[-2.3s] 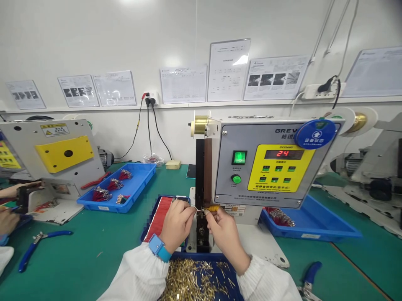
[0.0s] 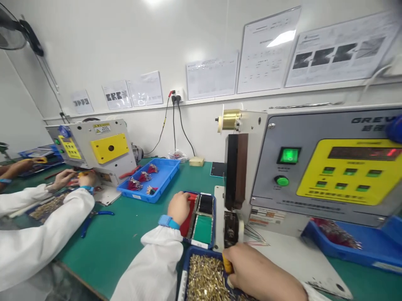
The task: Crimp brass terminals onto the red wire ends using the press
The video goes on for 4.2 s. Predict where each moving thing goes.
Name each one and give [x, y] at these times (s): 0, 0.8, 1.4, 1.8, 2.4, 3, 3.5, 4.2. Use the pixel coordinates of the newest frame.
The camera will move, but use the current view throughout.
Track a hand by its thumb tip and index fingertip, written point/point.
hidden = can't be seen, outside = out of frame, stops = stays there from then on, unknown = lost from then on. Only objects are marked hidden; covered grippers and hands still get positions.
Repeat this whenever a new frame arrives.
bunch of short coloured wires: hidden [190, 201] [198, 201] [207, 212] [207, 211] [207, 210] [208, 209] [219, 206]
brass terminal pin: hidden hidden hidden hidden hidden hidden [220, 271] [237, 229]
left hand: [187, 201]/[191, 200] [185, 201]/[189, 205] [194, 203]/[198, 206] [202, 213]/[204, 219] [202, 213]/[206, 218] [203, 205]/[206, 207] [203, 203]/[206, 208] [215, 205]/[220, 207]
right hand: [240, 278]/[238, 276] [240, 281]/[238, 279] [239, 284]/[235, 282] [240, 284]/[235, 283] [241, 278]/[237, 276] [235, 274]/[230, 273] [225, 274]/[233, 273] [237, 233]/[236, 230]

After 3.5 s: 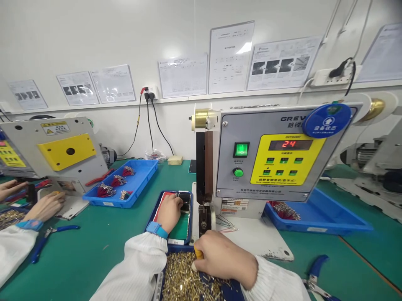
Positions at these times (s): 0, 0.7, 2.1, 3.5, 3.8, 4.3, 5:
bunch of short coloured wires: [184, 207] [192, 203] [199, 205] [200, 209] [196, 205] stops
brass terminal pin: [193, 265] [206, 223] [205, 205] [207, 210] [204, 207] stops
left hand: [179, 202]/[182, 206] [189, 202]/[193, 204] [190, 205]/[197, 206] [192, 212]/[198, 206] [189, 204]/[196, 205] stops
right hand: [198, 267]/[205, 265] [207, 226]/[207, 223] [208, 203]/[210, 209] [194, 206]/[197, 214] [205, 204]/[209, 212] stops

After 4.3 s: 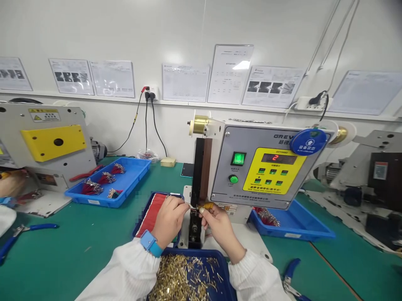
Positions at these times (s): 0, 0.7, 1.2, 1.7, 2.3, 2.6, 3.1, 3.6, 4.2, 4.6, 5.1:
bunch of short coloured wires: [193, 207] [192, 207] [193, 208] [193, 207] [194, 208] [217, 216] [218, 223] [214, 224] [214, 224] hidden hidden
brass terminal pin: [199, 209] [198, 208] [199, 208] [199, 207] [199, 207] [222, 215] [224, 222] [220, 224] [219, 222] hidden hidden
left hand: [183, 207]/[189, 209] [185, 207]/[190, 209] [186, 207]/[190, 208] [187, 208]/[190, 208] [187, 208]/[190, 208] [187, 208]/[190, 208] [186, 207]/[188, 208] [185, 207]/[188, 208] [186, 208]/[189, 209] [161, 201]/[164, 204] [153, 203]/[155, 208]
right hand: [200, 206]/[202, 213] [200, 206]/[202, 213] [200, 206]/[202, 213] [199, 207]/[201, 213] [200, 207]/[201, 213] [226, 215]/[220, 214] [227, 220]/[219, 216] [223, 222]/[220, 222] [220, 220]/[221, 224] [201, 270]/[200, 266] [194, 277]/[197, 275]

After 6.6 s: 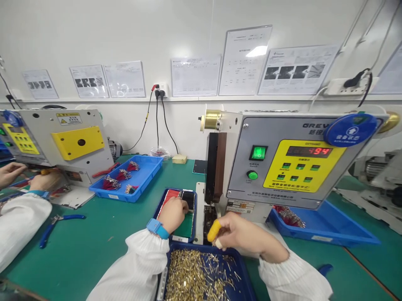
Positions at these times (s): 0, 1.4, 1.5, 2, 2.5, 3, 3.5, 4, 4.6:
bunch of short coloured wires: [189, 208] [189, 206] [189, 206] [189, 205] [192, 204] [205, 203] stops
brass terminal pin: [213, 242] [211, 205] stops
left hand: [184, 210]/[187, 214] [183, 203]/[187, 207] [183, 203]/[186, 207] [183, 203]/[186, 207] [187, 199]/[190, 203] [197, 203]/[202, 204] stops
right hand: [216, 246]/[210, 243] [214, 204]/[216, 209] stops

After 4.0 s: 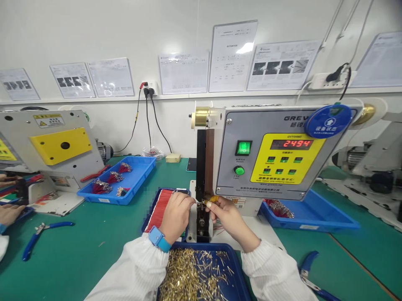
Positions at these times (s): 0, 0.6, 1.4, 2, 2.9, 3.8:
bunch of short coloured wires: [197, 201] [198, 201] [198, 202] [198, 202] [198, 201] [224, 223]
brass terminal pin: [204, 202] [204, 202] [204, 202] [204, 202] [203, 201] [232, 222]
right hand: [207, 201]/[209, 208] [206, 201]/[210, 206] [206, 201]/[209, 205] [205, 201]/[208, 206] [206, 201]/[208, 207] [238, 215]/[234, 217]

